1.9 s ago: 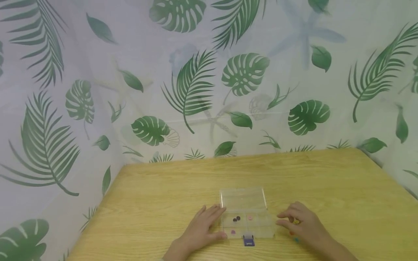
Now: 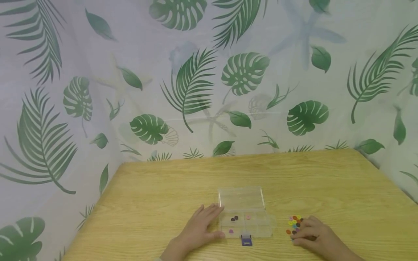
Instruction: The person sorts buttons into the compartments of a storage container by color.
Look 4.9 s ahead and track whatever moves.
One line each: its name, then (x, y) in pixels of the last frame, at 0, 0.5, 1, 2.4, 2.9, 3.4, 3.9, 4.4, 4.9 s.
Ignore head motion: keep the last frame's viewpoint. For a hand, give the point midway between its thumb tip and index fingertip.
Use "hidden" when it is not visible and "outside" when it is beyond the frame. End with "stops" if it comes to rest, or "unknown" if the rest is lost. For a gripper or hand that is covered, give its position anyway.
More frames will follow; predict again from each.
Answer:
teal button: (293, 240) (293, 238) (295, 225) (253, 223) (252, 229) stops
right hand: (292, 233) (293, 229) (295, 222) (255, 217) (256, 216) (271, 218) (290, 222) (297, 227) (297, 231)

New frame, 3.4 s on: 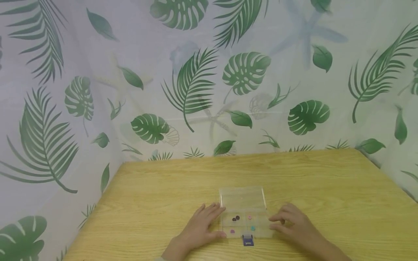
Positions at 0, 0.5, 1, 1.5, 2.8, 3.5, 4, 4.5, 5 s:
purple button: (301, 233) (301, 233) (301, 233) (301, 236) (300, 235) (299, 235) (289, 231) (269, 223) (246, 222)
right hand: (272, 218) (291, 222) (298, 226) (298, 231) (297, 226) (297, 226) (289, 224) (271, 217) (250, 215)

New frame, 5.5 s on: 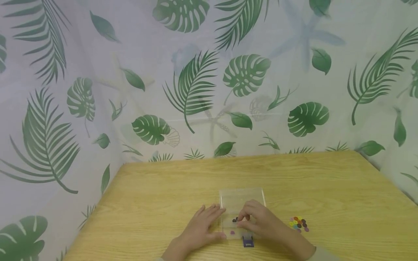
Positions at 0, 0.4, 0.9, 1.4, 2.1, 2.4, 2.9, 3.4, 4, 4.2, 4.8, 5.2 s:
purple button: (237, 224) (238, 233) stops
dark brown button: (294, 232) (294, 232) (294, 232) (294, 232) (294, 232) (295, 234) (295, 235) (294, 234) (296, 227) (293, 225) (274, 216) (256, 213)
right hand: (242, 216) (247, 213) (262, 212) (284, 213) (294, 225) (294, 226) (295, 228) (293, 225) (295, 221) (293, 219) (275, 211) (259, 207)

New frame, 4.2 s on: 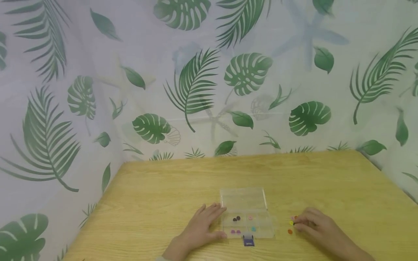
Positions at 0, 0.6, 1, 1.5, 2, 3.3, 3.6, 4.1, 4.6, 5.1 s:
dark brown button: (294, 224) (274, 216) (257, 213) (243, 211) (240, 219) stops
right hand: (294, 219) (276, 210) (260, 206) (246, 206) (247, 205) (285, 218) (290, 222) stops

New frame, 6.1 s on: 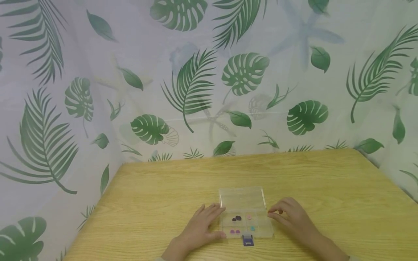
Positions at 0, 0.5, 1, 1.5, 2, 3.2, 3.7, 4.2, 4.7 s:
red-orange button: (268, 212) (260, 218) stops
yellow button: (290, 222) (290, 222) (290, 222) (290, 222) (290, 222) (290, 225) (288, 224) (289, 222) (268, 221)
right hand: (270, 208) (264, 205) (273, 203) (289, 208) (291, 218) (288, 219) (287, 218) (288, 216) (271, 215)

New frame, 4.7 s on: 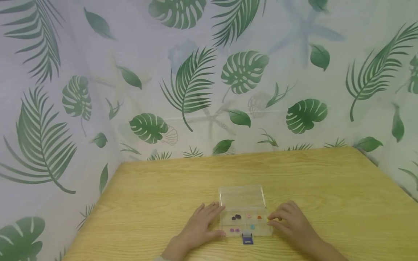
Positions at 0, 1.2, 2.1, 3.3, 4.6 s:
yellow button: (268, 220) (263, 227) (263, 227) (263, 227) hidden
purple button: hidden hidden (298, 232) (297, 231) (253, 218)
right hand: (271, 214) (290, 214) (297, 225) (295, 223) (255, 212)

